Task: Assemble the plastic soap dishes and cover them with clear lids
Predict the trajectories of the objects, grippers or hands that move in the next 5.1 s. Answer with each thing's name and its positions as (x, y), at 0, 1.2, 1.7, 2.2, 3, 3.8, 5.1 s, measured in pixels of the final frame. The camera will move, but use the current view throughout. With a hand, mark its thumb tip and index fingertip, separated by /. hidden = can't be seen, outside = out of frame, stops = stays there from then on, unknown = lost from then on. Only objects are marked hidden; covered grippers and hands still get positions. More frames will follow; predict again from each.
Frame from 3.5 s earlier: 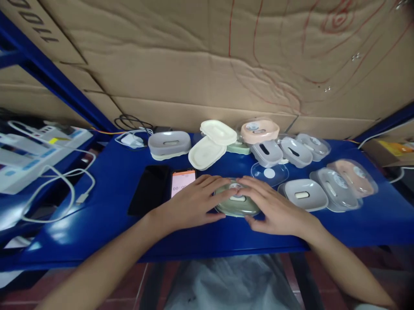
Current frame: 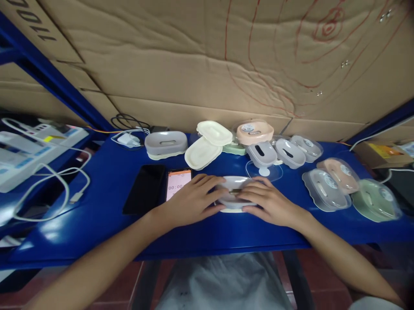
gray soap dish tray: (234, 190) (236, 170) (232, 195) (233, 195) (235, 198) (233, 193) (355, 151)
clear lid with sticker: (264, 171) (264, 171) (264, 171) (264, 171) (247, 184) (233, 190) (356, 148)
left hand: (224, 206)/(227, 195) (223, 219)/(227, 221) (224, 215)/(230, 206) (221, 209)/(226, 207) (222, 206)/(240, 198) (225, 204)/(232, 193) (226, 206)/(230, 203)
right hand: (243, 212)/(235, 200) (250, 190)/(244, 183) (242, 215)/(239, 205) (249, 205)/(244, 192) (264, 170)/(253, 170) (243, 212)/(235, 187) (352, 151)/(364, 149)

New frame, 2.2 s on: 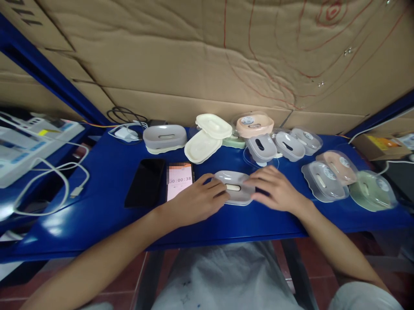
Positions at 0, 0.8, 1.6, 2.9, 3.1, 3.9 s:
gray soap dish tray: (234, 187) (235, 189) (233, 184) (354, 144) (352, 144) (345, 145)
clear lid with sticker: (261, 160) (248, 175) (234, 181) (355, 140) (354, 140) (347, 143)
left hand: (222, 201)/(226, 199) (222, 198)/(240, 189) (225, 196)/(232, 185) (226, 197)/(230, 195) (227, 198)/(231, 197) (208, 168)/(211, 161)
right hand: (249, 196)/(244, 184) (264, 162)/(253, 163) (243, 204)/(235, 179) (351, 143)/(363, 141) unknown

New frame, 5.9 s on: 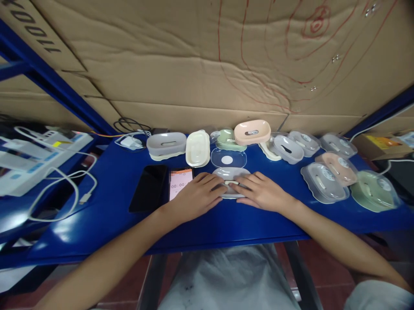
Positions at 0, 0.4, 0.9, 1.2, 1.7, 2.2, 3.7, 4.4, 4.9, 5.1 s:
gray soap dish tray: (231, 182) (232, 190) (234, 189) (235, 187) (233, 184) (229, 179) (310, 155) (348, 151) (352, 153) (352, 153)
clear lid with sticker: (228, 158) (228, 158) (247, 166) (235, 181) (233, 180) (229, 175) (311, 149) (349, 147) (354, 148) (354, 148)
gray soap dish tray: (289, 149) (289, 149) (289, 149) (289, 149) (289, 149) (289, 149) (289, 149) (289, 149) (281, 146) (273, 154)
cream soap dish base: (270, 152) (270, 152) (270, 152) (270, 152) (270, 152) (270, 152) (270, 152) (270, 152) (270, 152) (258, 155)
left hand: (221, 197)/(227, 190) (224, 207)/(225, 200) (222, 200)/(236, 189) (222, 199)/(234, 185) (222, 195)/(233, 184) (219, 190)/(229, 181) (220, 188)/(227, 179) (222, 191)/(226, 185) stops
right hand: (237, 202)/(231, 186) (248, 173)/(240, 165) (266, 155)/(258, 160) (250, 169)/(244, 169) (243, 201)/(233, 177) (241, 196)/(231, 175) (309, 173)/(324, 148) (335, 154)/(351, 140) (278, 156)/(277, 150) (273, 166)/(268, 157)

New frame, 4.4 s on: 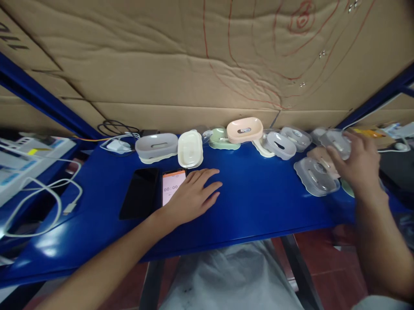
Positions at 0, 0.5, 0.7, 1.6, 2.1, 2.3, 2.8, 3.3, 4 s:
gray soap dish tray: (280, 145) (273, 142) (266, 151) (233, 171) (227, 178) (226, 179) (226, 180) (225, 184) (230, 185)
cream soap dish base: (263, 148) (263, 148) (250, 153) (226, 186) (225, 191) (225, 194) (222, 196) hidden hidden
clear lid with sticker: hidden hidden (265, 138) (265, 138) (265, 138) (266, 138) (254, 163) (223, 179) (230, 181)
left hand: (216, 190)/(221, 185) (215, 191)/(220, 186) (216, 193)/(220, 187) (217, 194)/(227, 180) (216, 195)/(222, 188) (216, 195)/(221, 189) (215, 194)/(220, 189) (217, 196)/(223, 172) (219, 201)/(222, 178)
right hand: (325, 148)/(340, 134) (271, 153)/(269, 146) (266, 162)/(261, 154) (237, 191)/(224, 179) (259, 157)/(253, 151) (260, 154)/(262, 142) (253, 170)/(254, 154) (233, 197)/(224, 174) (244, 179)/(239, 155)

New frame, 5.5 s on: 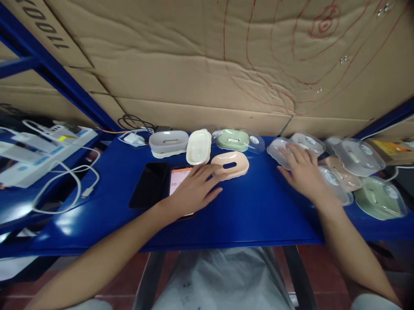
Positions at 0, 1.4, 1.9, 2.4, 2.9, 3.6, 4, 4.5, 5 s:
cream soap dish base: (199, 147) (230, 191) hidden hidden hidden hidden hidden hidden hidden
peach soap dish tray: (230, 164) (231, 177) (231, 181) (227, 176) (224, 173) (224, 174) (224, 175) (225, 175) (262, 154)
clear lid with sticker: (255, 144) (255, 144) (250, 148) (247, 159) (224, 169) (224, 170) (225, 170) (226, 171) (263, 150)
left hand: (218, 186)/(226, 175) (221, 192)/(225, 188) (221, 193)/(223, 191) (219, 189)/(222, 162) (215, 185)/(219, 165) (217, 187)/(218, 167) (218, 188)/(218, 167) (218, 187)/(218, 167) (198, 158)/(198, 148)
right hand: (277, 168)/(276, 152) (241, 194)/(230, 186) (246, 160)/(251, 146) (249, 169)/(248, 151) (237, 183)/(230, 167) (238, 185)/(227, 170) (238, 185)/(227, 171) (237, 189)/(228, 172) (269, 164)/(262, 150)

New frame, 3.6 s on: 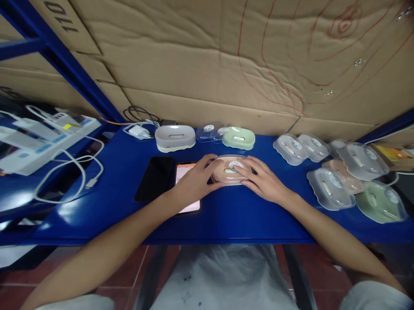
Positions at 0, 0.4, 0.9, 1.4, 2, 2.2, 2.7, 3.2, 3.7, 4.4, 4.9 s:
peach soap dish tray: (230, 171) (231, 172) (232, 172) (268, 153) stops
clear lid with sticker: (232, 167) (232, 167) (233, 168) (270, 149) (273, 148) stops
green soap dish tray: (239, 138) (239, 138) (239, 138) (239, 138) (236, 139) (232, 149) (241, 164) (254, 167) (236, 184) (230, 178) (231, 178)
cream soap dish base: hidden hidden hidden hidden hidden hidden (238, 177) (236, 183) (235, 200) hidden hidden
clear lid with sticker: (223, 133) (223, 133) (223, 133) (223, 133) (223, 133) (223, 133) (223, 133) (223, 133) (223, 133) (212, 146) (226, 164)
left hand: (222, 183)/(225, 164) (224, 184)/(224, 164) (223, 184)/(225, 164) (204, 154)/(204, 144) (197, 151)/(196, 141) (204, 157)/(205, 146) (225, 182)/(232, 170) (226, 195)/(229, 192) (227, 199)/(239, 188) (213, 158)/(211, 142) (215, 176)/(223, 160)
right hand: (243, 183)/(233, 167) (244, 182)/(233, 168) (243, 187)/(234, 169) (274, 164)/(268, 149) (236, 153)/(234, 142) (233, 162)/(230, 154) (246, 163)/(244, 158) (253, 173)/(252, 167) (241, 203)/(231, 190) (237, 197)/(227, 184) (241, 192)/(248, 160)

